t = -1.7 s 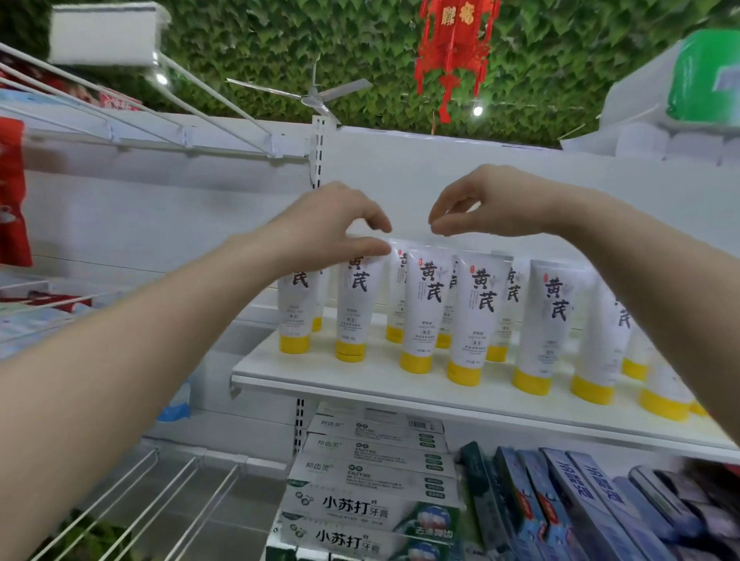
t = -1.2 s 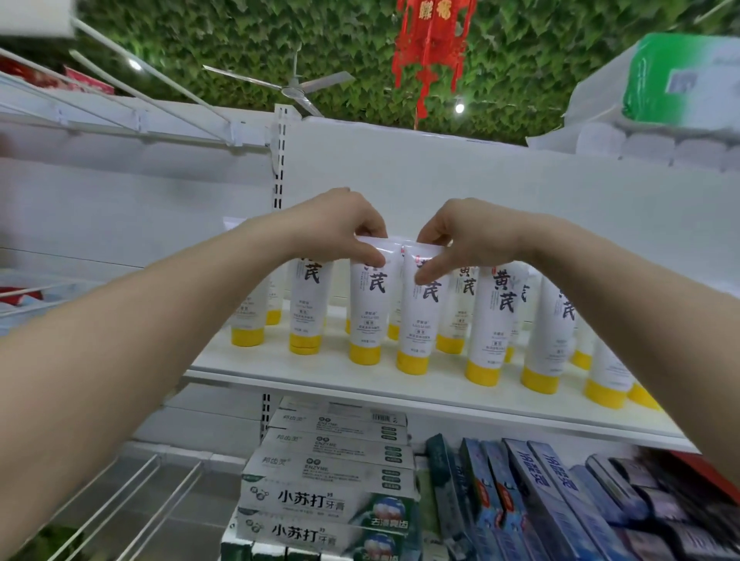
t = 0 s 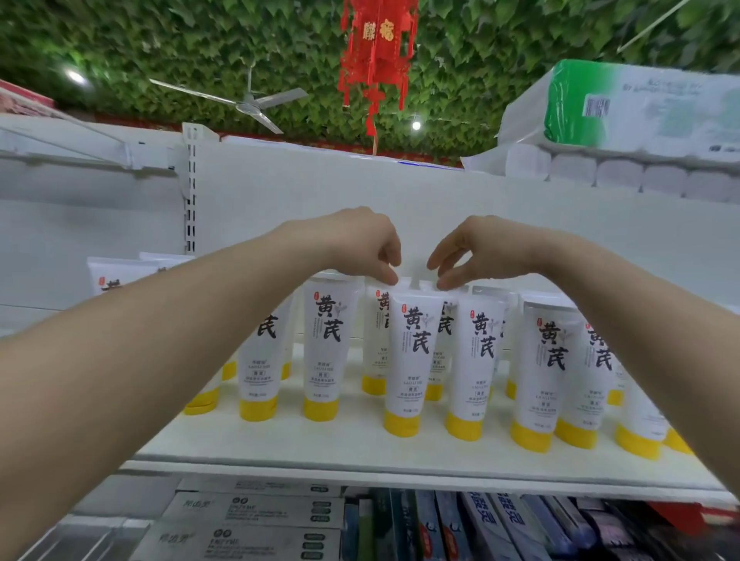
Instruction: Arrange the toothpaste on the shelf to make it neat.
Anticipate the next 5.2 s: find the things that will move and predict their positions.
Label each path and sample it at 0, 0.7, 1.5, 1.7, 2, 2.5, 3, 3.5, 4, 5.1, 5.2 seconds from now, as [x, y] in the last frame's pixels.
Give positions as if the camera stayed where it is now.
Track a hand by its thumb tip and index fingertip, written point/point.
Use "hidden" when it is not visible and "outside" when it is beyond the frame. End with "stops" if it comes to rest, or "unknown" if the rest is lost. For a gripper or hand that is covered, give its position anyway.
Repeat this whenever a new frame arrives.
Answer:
white tube with yellow cap: [410, 361] [410, 361] [410, 361] [409, 360] [395, 359] [389, 352] [380, 366] stops
white tube with yellow cap: [474, 364] [474, 364] [474, 364] [473, 363] [455, 358] [447, 354] stops
white tube with yellow cap: [589, 382] [589, 382] [589, 382] [589, 382] [589, 382] [589, 382] [589, 382] [589, 382] [589, 382] [604, 379] [591, 376]
white tube with yellow cap: [377, 339] [379, 335] [392, 359] [392, 359] hidden hidden hidden hidden hidden hidden hidden
white tube with yellow cap: hidden [496, 346] [496, 346] [496, 346] [496, 346] [496, 346] [496, 346] [496, 346] [485, 341] [527, 378] hidden
white tube with yellow cap: hidden hidden hidden hidden hidden hidden hidden [547, 331] [536, 338] [514, 353] [514, 353]
left hand: [398, 277]/[398, 263] [387, 290]/[391, 281] [451, 260]/[434, 266] [435, 338]/[424, 306] [412, 338]/[403, 314] [406, 331]/[400, 310] [438, 245]/[439, 247] [499, 282]/[489, 272] [489, 305]/[479, 296] [570, 361]/[546, 330] [562, 356]/[532, 325]
right hand: [436, 288]/[427, 271] [428, 296]/[426, 288] [459, 265]/[457, 276] [479, 340]/[474, 322] [465, 338]/[470, 321] [449, 330]/[466, 318] [507, 268]/[492, 255] [543, 283]/[521, 270] [544, 306]/[533, 302] [620, 351]/[613, 335] [608, 348]/[603, 330]

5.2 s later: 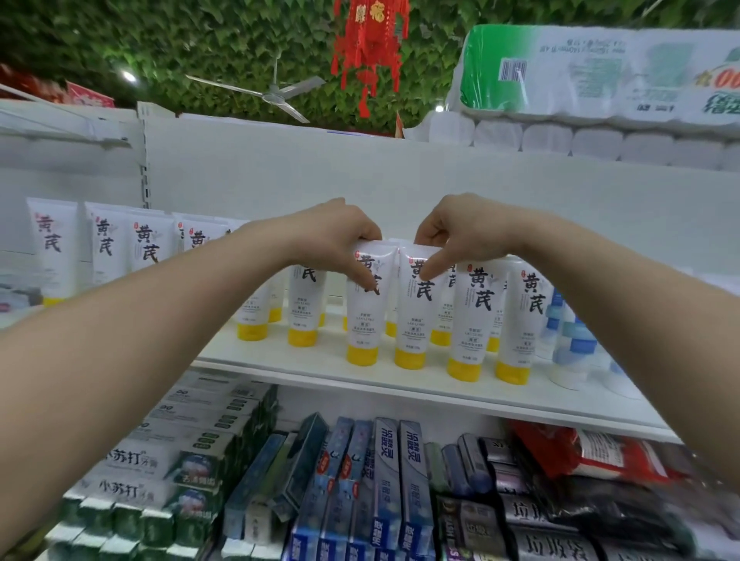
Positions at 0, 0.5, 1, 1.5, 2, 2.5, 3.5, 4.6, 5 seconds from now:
white tube with yellow cap: [369, 303] [354, 297] [351, 297] [358, 311] stops
white tube with yellow cap: [474, 317] [474, 317] [474, 317] [474, 317] [474, 317] [474, 317] [474, 316] [462, 308] [460, 308]
white tube with yellow cap: [524, 322] [524, 322] [524, 322] [524, 322] [524, 322] [524, 322] [524, 320] [507, 313] [511, 313]
white tube with yellow cap: [497, 315] [497, 315] [497, 315] [497, 315] [497, 315] [491, 300] [490, 310] stops
left hand: [382, 285]/[368, 261] [367, 274]/[351, 254] [363, 277]/[348, 259] [405, 228]/[395, 227] [471, 257]/[470, 242] [468, 262]/[466, 253] [498, 284]/[490, 269] [479, 275]/[467, 266] [479, 270]/[469, 264]
right hand: [420, 279]/[424, 265] [408, 272]/[411, 260] [407, 271]/[411, 260] [429, 224]/[427, 226] [509, 260]/[496, 244] [503, 267]/[499, 260] [519, 273]/[525, 278] [519, 284]/[514, 275] [522, 283]/[517, 277]

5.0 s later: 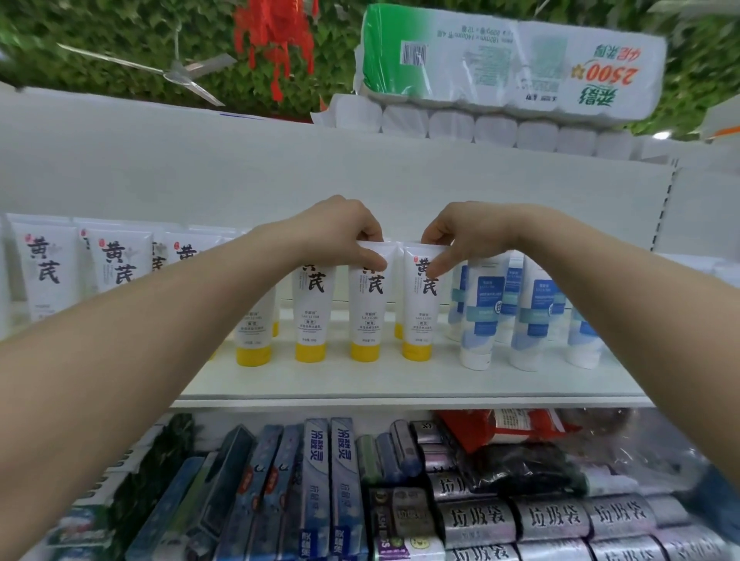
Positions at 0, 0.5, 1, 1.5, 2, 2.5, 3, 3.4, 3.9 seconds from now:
white tube with yellow cap: [369, 302] [379, 320] stops
white and blue tube: [482, 309] [482, 309] [482, 309] [482, 309] [482, 309] [482, 308] [481, 305] [483, 305] [482, 325]
white and blue tube: [459, 298] [459, 298] [459, 298] [465, 285] stops
white and blue tube: [510, 295] [510, 295] [510, 295] [514, 280] [523, 276] hidden hidden hidden hidden
left hand: [384, 262]/[376, 256] [464, 210]/[466, 199] [484, 243]/[478, 238] [474, 253]/[473, 247] [500, 217]/[493, 212] [496, 288]/[486, 271] [498, 284]/[486, 268] [499, 286]/[490, 266] [553, 218]/[545, 217]
right hand: [426, 272]/[423, 265] [539, 216]/[526, 206] [532, 251]/[514, 237] [514, 263]/[510, 257] [530, 230]/[518, 221] [540, 288]/[537, 271] [540, 283]/[539, 270] [540, 282]/[539, 270] [620, 219]/[603, 209]

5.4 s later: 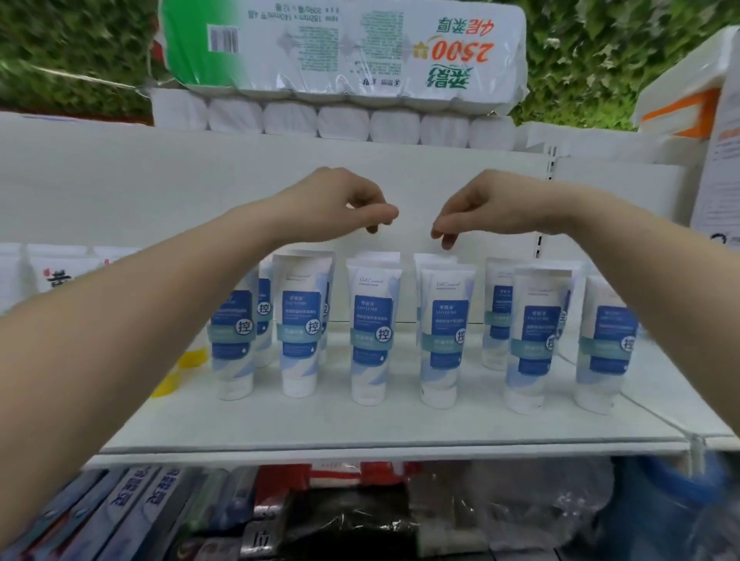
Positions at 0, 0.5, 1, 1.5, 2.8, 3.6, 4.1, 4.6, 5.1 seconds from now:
white and blue tube: [373, 334] [378, 335] [389, 329] [399, 344] stops
white and blue tube: [608, 344] [608, 344] [608, 344] [608, 344] [608, 344] [618, 345] [592, 334] [593, 333] [601, 341]
white and blue tube: [499, 312] [499, 312] [499, 312] [499, 312] [488, 313] [511, 328] stops
white and blue tube: [562, 310] [562, 310] [562, 310] [562, 310] [535, 312] [550, 321] stops
left hand: [399, 209]/[391, 221] [397, 304]/[387, 278] [409, 297]/[385, 279] [431, 246]/[413, 247] [498, 272]/[482, 272] [562, 326]/[537, 299] [544, 317]/[520, 291] [538, 306]/[514, 277] [482, 267]/[469, 241]
right hand: [433, 226]/[432, 236] [440, 311]/[457, 289] [437, 301]/[446, 285] [467, 243]/[463, 246] [542, 281]/[533, 277] [609, 317]/[593, 299] [574, 310]/[566, 293] [569, 308]/[562, 290] [531, 271]/[514, 258]

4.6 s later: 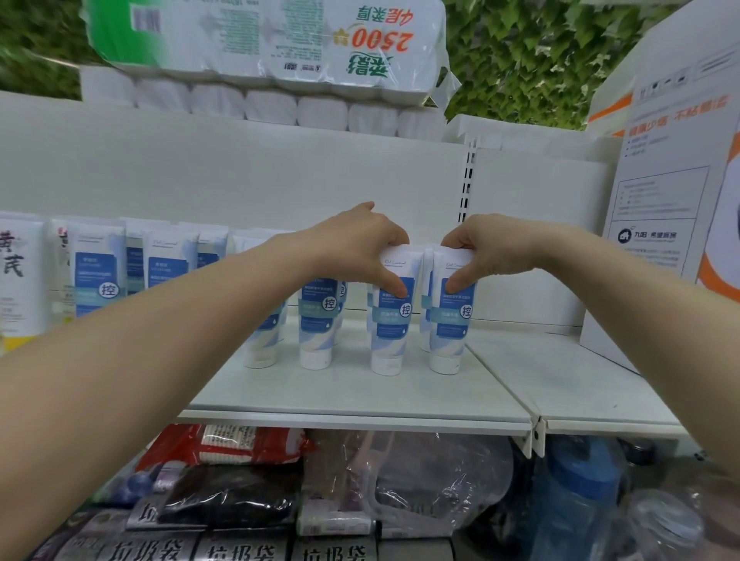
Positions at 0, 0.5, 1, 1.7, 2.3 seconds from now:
white and blue tube: [264, 330] [264, 330] [264, 330] [261, 300] [261, 299]
left hand: [411, 285]/[397, 258] [343, 241]/[341, 217] [328, 256]/[320, 244] [262, 248]/[267, 239] [241, 225]/[256, 204]
right hand: [445, 289]/[446, 273] [385, 244]/[383, 235] [377, 273]/[381, 263] [311, 254]/[315, 250] [306, 245]/[300, 226]

